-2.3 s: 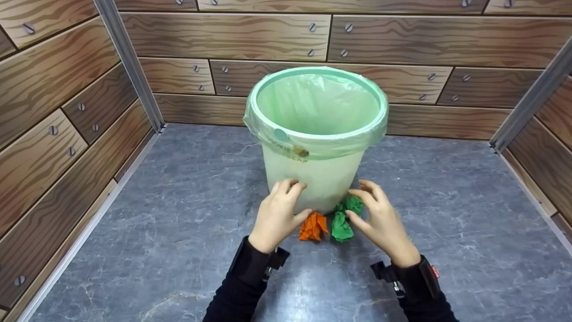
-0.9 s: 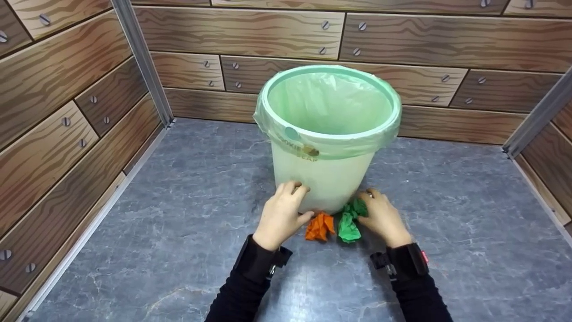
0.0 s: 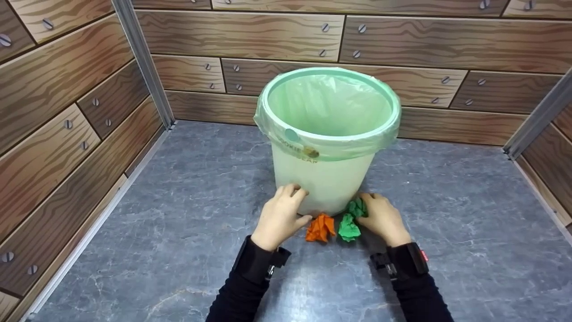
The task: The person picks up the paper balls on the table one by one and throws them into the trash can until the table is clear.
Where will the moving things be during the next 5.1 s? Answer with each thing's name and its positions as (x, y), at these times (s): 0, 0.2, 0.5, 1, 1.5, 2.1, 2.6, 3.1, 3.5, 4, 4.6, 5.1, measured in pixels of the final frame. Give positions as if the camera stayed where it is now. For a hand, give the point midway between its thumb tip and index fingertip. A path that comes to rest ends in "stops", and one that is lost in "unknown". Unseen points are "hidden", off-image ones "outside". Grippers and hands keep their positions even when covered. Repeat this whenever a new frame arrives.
green crumpled paper ball: (357, 208) (363, 204) (366, 203) (359, 212) (363, 202) (399, 122) (373, 91) hidden hidden hidden hidden hidden
left hand: (316, 209) (317, 210) (318, 210) (319, 210) (317, 209) (320, 211) (319, 211) (319, 213) (318, 211) (318, 209) (318, 207) (329, 221)
right hand: (365, 210) (370, 207) (371, 206) (361, 214) (367, 204) (403, 130) (381, 96) (391, 104) (394, 133) (372, 183) (367, 196) (368, 198)

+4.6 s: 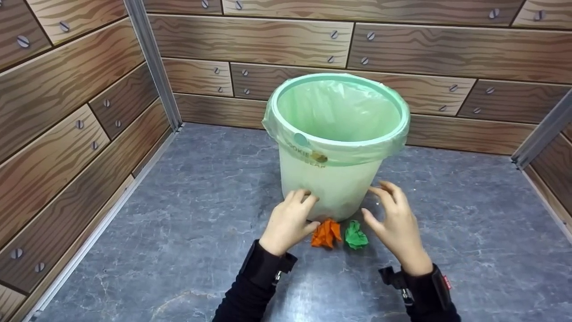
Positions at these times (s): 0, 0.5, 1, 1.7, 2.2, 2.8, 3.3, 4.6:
orange crumpled paper ball: (326, 233) (326, 233) (332, 242) (324, 248) (323, 220) (309, 200) (315, 193) hidden
left hand: (325, 213) (335, 227) (345, 245) (328, 251) (332, 226) (325, 203) (330, 200) (352, 108)

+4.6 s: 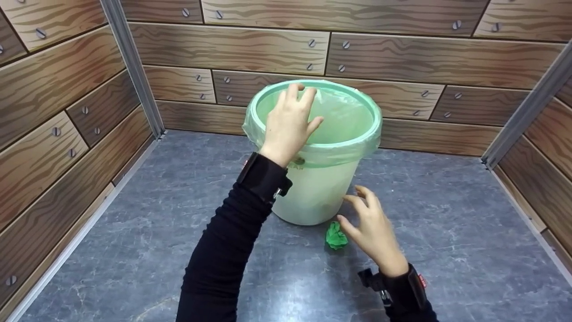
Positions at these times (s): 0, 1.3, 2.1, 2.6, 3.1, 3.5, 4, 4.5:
green crumpled paper ball: (336, 236) (336, 236) (336, 236) (334, 235) (333, 240) (334, 237) (327, 241) (320, 245)
left hand: (326, 112) (312, 214) stops
right hand: (348, 210) (345, 213) (340, 219) (335, 236) (335, 241) (337, 239) (344, 229) (330, 238)

